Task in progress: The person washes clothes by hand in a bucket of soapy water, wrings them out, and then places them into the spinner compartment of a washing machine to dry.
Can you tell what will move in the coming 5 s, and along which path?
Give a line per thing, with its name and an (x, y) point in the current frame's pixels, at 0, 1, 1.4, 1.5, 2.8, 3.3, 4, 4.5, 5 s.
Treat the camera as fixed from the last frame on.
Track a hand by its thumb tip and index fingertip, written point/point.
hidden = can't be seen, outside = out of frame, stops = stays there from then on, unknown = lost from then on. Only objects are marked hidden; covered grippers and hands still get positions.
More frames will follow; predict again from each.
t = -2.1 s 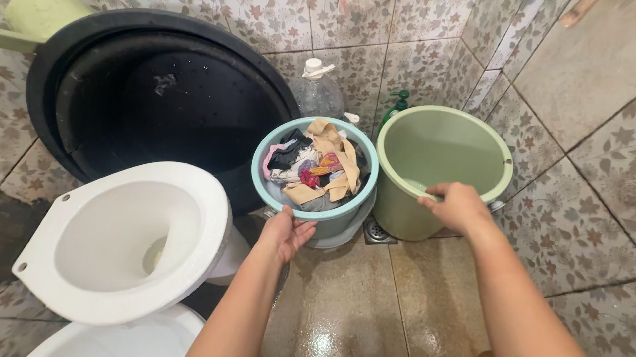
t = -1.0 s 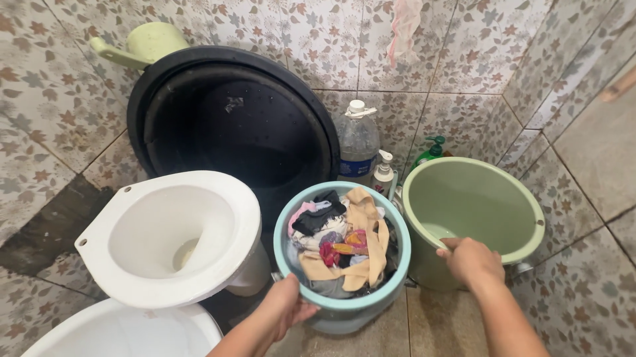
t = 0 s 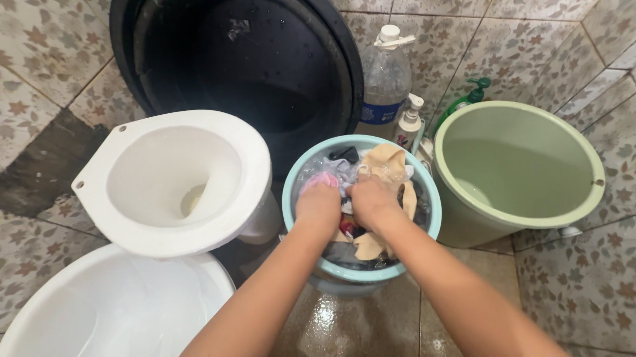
white cloth with dark pattern: (346, 203) (359, 210) (360, 206) (359, 210) (385, 207) (553, 166) (539, 314) stops
long beige garment: (388, 171) (388, 171) (388, 171) (388, 171) (388, 171) (388, 171) (372, 201) (412, 166) (354, 220)
left hand: (333, 205)/(334, 203) (340, 198)/(339, 166) (348, 195)/(341, 171) (349, 200)/(342, 172) (348, 164)/(358, 167) (337, 139)/(359, 143) (353, 217)/(336, 192) (382, 223)/(373, 225) (340, 218)/(346, 196)
right hand: (360, 219)/(351, 203) (377, 202)/(356, 168) (373, 205)/(354, 179) (373, 201)/(354, 172) (359, 173)/(356, 182) (488, 116)/(494, 127) (377, 235)/(375, 224) (440, 144)/(443, 128) (362, 250)/(352, 208)

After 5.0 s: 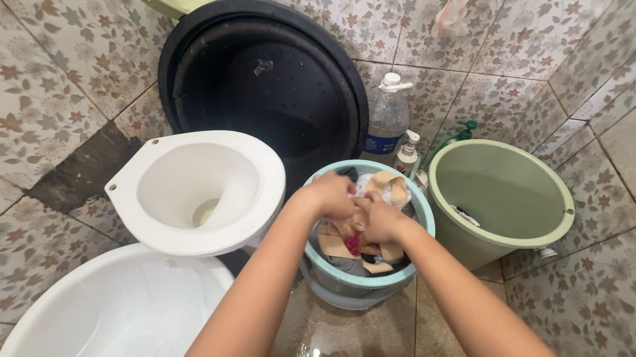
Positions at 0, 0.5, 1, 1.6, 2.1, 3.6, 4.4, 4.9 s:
long beige garment: (360, 213) (382, 158) (412, 124) (372, 178) (367, 128) (385, 155) (464, 181) (464, 188)
pink and pale blue cloth bunch: (331, 198) (331, 198) (331, 198) (331, 198) (331, 198) (331, 198) (331, 198) (358, 183)
left hand: (348, 205)/(354, 190) (390, 230)/(388, 187) (365, 137)/(377, 140) (355, 180)/(346, 155) (381, 166)/(388, 158) (361, 147)/(380, 152) (356, 168)/(355, 173) (332, 201)/(332, 194)
right hand: (365, 241)/(358, 205) (393, 133)/(392, 126) (459, 147)/(447, 118) (377, 207)/(373, 199) (391, 97)/(385, 81) (378, 149)/(381, 163) (465, 175)/(477, 169) (380, 205)/(381, 189)

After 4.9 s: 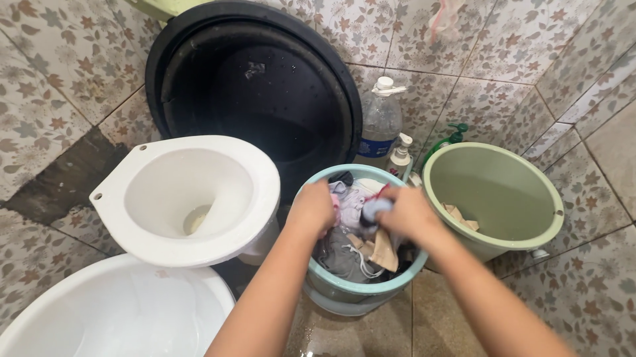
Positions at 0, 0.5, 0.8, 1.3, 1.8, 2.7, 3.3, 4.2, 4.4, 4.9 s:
pink and pale blue cloth bunch: (350, 208) (311, 225) (346, 229) (373, 178) (388, 194) (399, 190) (406, 192) hidden hidden (481, 211)
red floral and beige garment: (387, 238) (387, 238) (387, 238) (387, 238) (387, 238) (387, 238) (387, 238) (393, 199) (408, 183) (385, 222)
left hand: (327, 213)/(327, 205) (357, 174)/(346, 123) (330, 218)/(339, 205) (367, 199)/(373, 176) (408, 208)/(384, 167) (358, 178)/(376, 187) (366, 165)/(383, 174) (380, 187)/(371, 185) (392, 154)/(386, 152) (359, 221)/(364, 203)
right hand: (377, 216)/(379, 199) (354, 210)/(349, 163) (372, 240)/(362, 222) (390, 152)/(387, 149) (399, 171)/(374, 174) (389, 181)/(388, 192) (413, 164)/(423, 171) (397, 185)/(399, 181) (428, 155)/(427, 146) (384, 261)/(373, 238)

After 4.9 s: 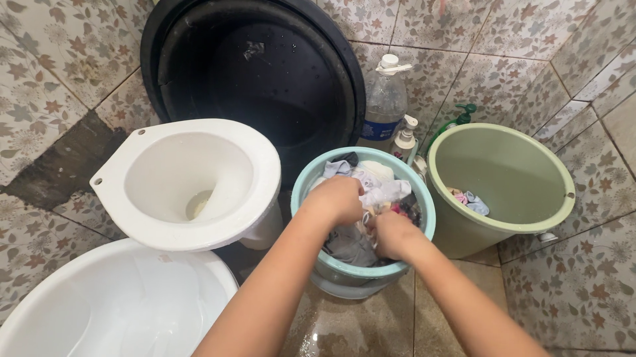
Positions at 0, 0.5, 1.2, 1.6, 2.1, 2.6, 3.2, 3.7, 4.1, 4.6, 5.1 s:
red floral and beige garment: (378, 212) (393, 169) (389, 179) (396, 156) (393, 208) (454, 178) hidden hidden hidden hidden hidden
grey garment with blue patch: (350, 246) (350, 246) (350, 246) (350, 246) (350, 246) (350, 246) (363, 263) (350, 228) (348, 253) (381, 211) (384, 238)
left hand: (353, 212)/(359, 194) (388, 187)/(388, 160) (378, 145)/(374, 155) (419, 149)/(381, 115) (382, 174)/(395, 183) (364, 166)/(368, 187) (357, 255)/(343, 243) (321, 193)/(313, 188) (337, 210)/(344, 185) (360, 176)/(357, 172) (411, 213)/(406, 194)
right hand: (380, 252)/(368, 229) (402, 154)/(402, 144) (398, 163)/(388, 150) (409, 130)/(376, 131) (382, 170)/(387, 186) (481, 149)/(474, 152) (422, 188)/(416, 171) (389, 220)/(384, 201) (371, 263)/(360, 252) (416, 175)/(414, 157) (379, 223)/(376, 205)

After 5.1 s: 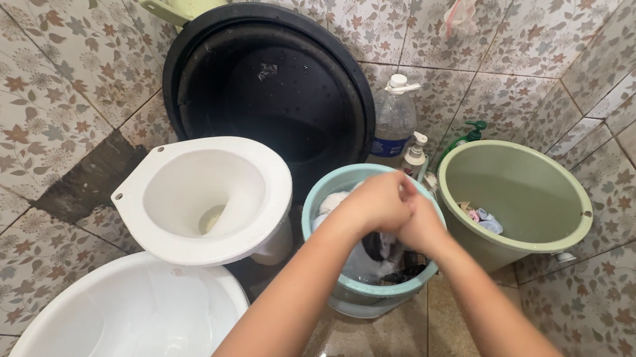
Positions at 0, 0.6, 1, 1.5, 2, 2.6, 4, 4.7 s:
grey garment with blue patch: (386, 226) (397, 185) (409, 167) (408, 171) (382, 193) (472, 180) (497, 207) (497, 207)
small pale lilac cloth: (380, 200) (380, 200) (380, 200) (380, 200) (380, 200) (380, 200) (365, 220) (389, 187)
left hand: (413, 208)/(409, 191) (391, 195)/(383, 172) (429, 172)/(379, 136) (411, 168)/(406, 152) (366, 184)/(381, 183) (332, 216)/(330, 214) (365, 242)/(365, 216) (394, 188)/(383, 141)
right hand: (384, 220)/(380, 202) (418, 160)/(425, 152) (423, 146)/(396, 149) (412, 143)/(389, 155) (370, 185)/(381, 191) (456, 170)/(494, 159) (377, 241)/(368, 222) (403, 168)/(374, 173)

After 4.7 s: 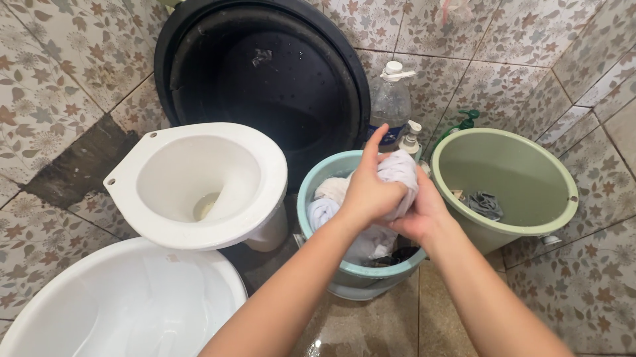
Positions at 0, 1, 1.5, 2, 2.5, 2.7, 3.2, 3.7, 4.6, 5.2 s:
small pale lilac cloth: (397, 180) (411, 176) (428, 172) (475, 199) (511, 220) stops
white garment: (370, 245) (370, 245) (370, 245) (368, 219) (359, 166) (363, 190) (365, 213) (350, 189) (387, 186) (390, 190)
left hand: (401, 183)/(391, 134) (387, 156)/(407, 159) (367, 168)/(370, 180) (354, 217)/(351, 215) (360, 93)/(354, 93) (351, 113)/(341, 117) (358, 240)/(360, 214) (347, 250)/(318, 183) (375, 169)/(364, 158) (408, 192)/(392, 164)
right hand: (410, 162)/(380, 167) (414, 158)/(421, 174) (407, 178)/(426, 161) (428, 201)/(446, 169) (388, 208)/(386, 186) (408, 194)/(415, 186) (377, 245)/(370, 239) (382, 129)/(388, 123) (413, 172)/(392, 168) (408, 166)/(380, 178)

